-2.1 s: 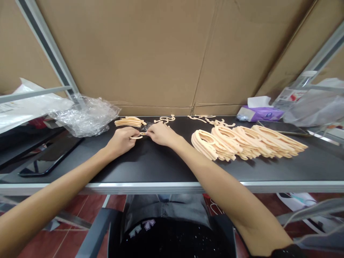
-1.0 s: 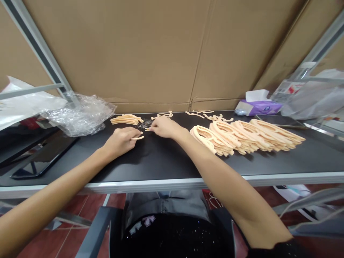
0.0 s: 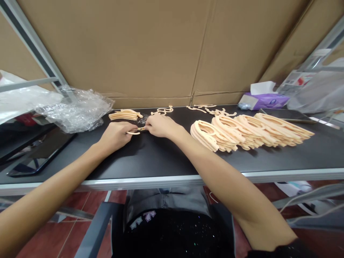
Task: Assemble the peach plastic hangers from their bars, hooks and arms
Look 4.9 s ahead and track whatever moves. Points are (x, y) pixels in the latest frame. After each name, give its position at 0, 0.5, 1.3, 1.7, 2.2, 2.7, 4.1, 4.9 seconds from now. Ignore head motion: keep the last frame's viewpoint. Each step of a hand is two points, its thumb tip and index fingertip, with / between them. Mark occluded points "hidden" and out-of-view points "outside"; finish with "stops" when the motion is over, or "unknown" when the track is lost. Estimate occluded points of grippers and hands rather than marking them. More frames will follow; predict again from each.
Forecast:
peach hanger with hook and two bars: (138, 130) (137, 130) (136, 132) (136, 134) (136, 137) (136, 138) (134, 130) (122, 115)
left hand: (132, 130)/(138, 130) (138, 132)/(137, 131) (137, 133)/(139, 132) (136, 135)/(140, 136) (138, 138)/(141, 139) (136, 137)/(141, 139) (137, 132)/(137, 133) (120, 111)/(125, 115)
right hand: (148, 127)/(147, 130) (148, 128)/(147, 131) (148, 130)/(147, 134) (148, 130)/(147, 134) (148, 131)/(147, 135) (147, 131)/(148, 135) (141, 132)/(146, 134) (137, 128)/(137, 130)

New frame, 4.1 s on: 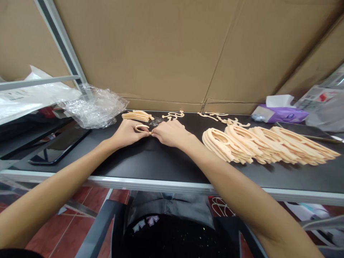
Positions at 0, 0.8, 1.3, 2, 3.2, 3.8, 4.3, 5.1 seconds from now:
peach hanger with hook and two bars: (146, 131) (136, 115) (120, 105) (154, 129) (144, 124) (145, 128) stops
left hand: (149, 133)/(149, 134) (136, 111)/(140, 115) (124, 98)/(126, 106) (152, 133)/(156, 134) (145, 124)/(144, 122) (145, 131)/(144, 129) (143, 131)/(143, 131) (142, 128)/(145, 129)
right hand: (154, 134)/(157, 136) (150, 129)/(149, 130) (150, 124)/(151, 122) (154, 117)/(154, 120) (159, 126)/(155, 127) (155, 128)/(151, 131) (157, 128)/(153, 132) (153, 128)/(151, 133)

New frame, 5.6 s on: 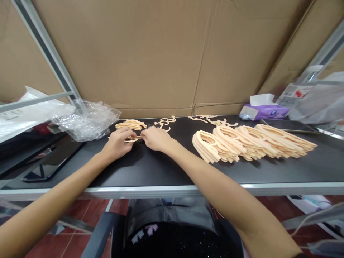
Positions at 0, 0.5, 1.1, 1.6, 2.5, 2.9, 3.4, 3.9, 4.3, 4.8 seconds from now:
left hand: (132, 138)/(135, 140) (136, 140)/(137, 144) (138, 141)/(138, 145) (137, 140)/(139, 145) (138, 140)/(141, 144) (138, 139)/(140, 142) (142, 141)/(141, 144) stops
right hand: (144, 136)/(143, 141) (142, 136)/(143, 138) (147, 139)/(144, 142) (149, 138)/(145, 142) (151, 138)/(146, 142) (146, 138)/(144, 141) (150, 139)/(147, 141) stops

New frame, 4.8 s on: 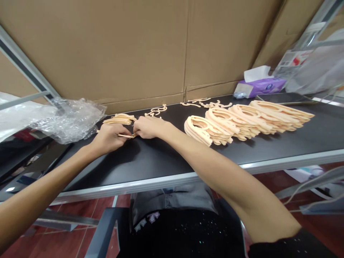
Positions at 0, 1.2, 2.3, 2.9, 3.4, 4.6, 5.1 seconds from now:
peach hanger with hook and two bars: (131, 136) (127, 130) (126, 124) (128, 128) (137, 132) stops
left hand: (130, 134)/(131, 138) (128, 132)/(124, 131) (127, 129)/(129, 130) (128, 130)/(128, 135) (132, 139)/(132, 140) (132, 166)/(135, 153) (132, 166)/(135, 154)
right hand: (140, 133)/(135, 136) (133, 132)/(136, 138) (127, 128)/(137, 135) (127, 128)/(131, 132) (141, 130)/(144, 129) (144, 184)/(153, 151) (160, 111)/(166, 116)

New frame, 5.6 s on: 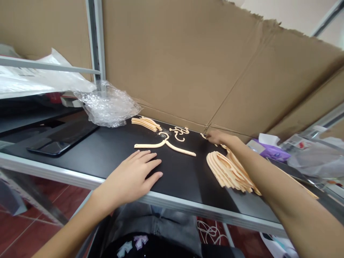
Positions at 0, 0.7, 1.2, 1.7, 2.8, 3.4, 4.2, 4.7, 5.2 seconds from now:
peach hanger with hook and two bars: (165, 142) (165, 142) (164, 143) (154, 139) (142, 138) (143, 138) (145, 138) (144, 139) (151, 137)
peach notched hanger arm: (205, 136) (205, 126) (194, 129) (192, 136) (186, 157) (185, 158) (182, 158) (179, 158) (182, 158)
left hand: (161, 173)/(162, 162) (160, 173)/(162, 163) (185, 153)/(185, 153) (176, 149)/(177, 153) (169, 153)/(168, 154) (172, 154)/(168, 155) (170, 155)/(169, 156) stops
right hand: (206, 139)/(206, 139) (209, 125)/(207, 128) (193, 128)/(193, 127) (188, 134)/(187, 143) (182, 155)/(181, 160) (182, 155)/(183, 161) (180, 155)/(180, 161) (183, 158)/(182, 161) (185, 160)/(189, 164)

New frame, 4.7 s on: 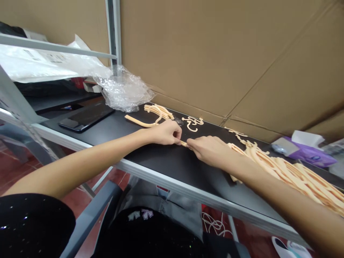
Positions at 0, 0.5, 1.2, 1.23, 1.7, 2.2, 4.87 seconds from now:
peach notched hanger arm: (189, 146) (192, 147) (191, 144) (192, 144) (205, 145) stops
left hand: (178, 143)/(177, 144) (180, 144)/(179, 145) (182, 141)/(180, 142) (183, 141)/(180, 142) (183, 140)/(183, 142) (184, 140)/(189, 142) (175, 133)/(180, 135)
right hand: (192, 147)/(192, 150) (194, 149)/(198, 154) (192, 144)/(192, 150) (193, 143)/(192, 149) (208, 131)/(204, 135) (254, 145)/(249, 146) unknown

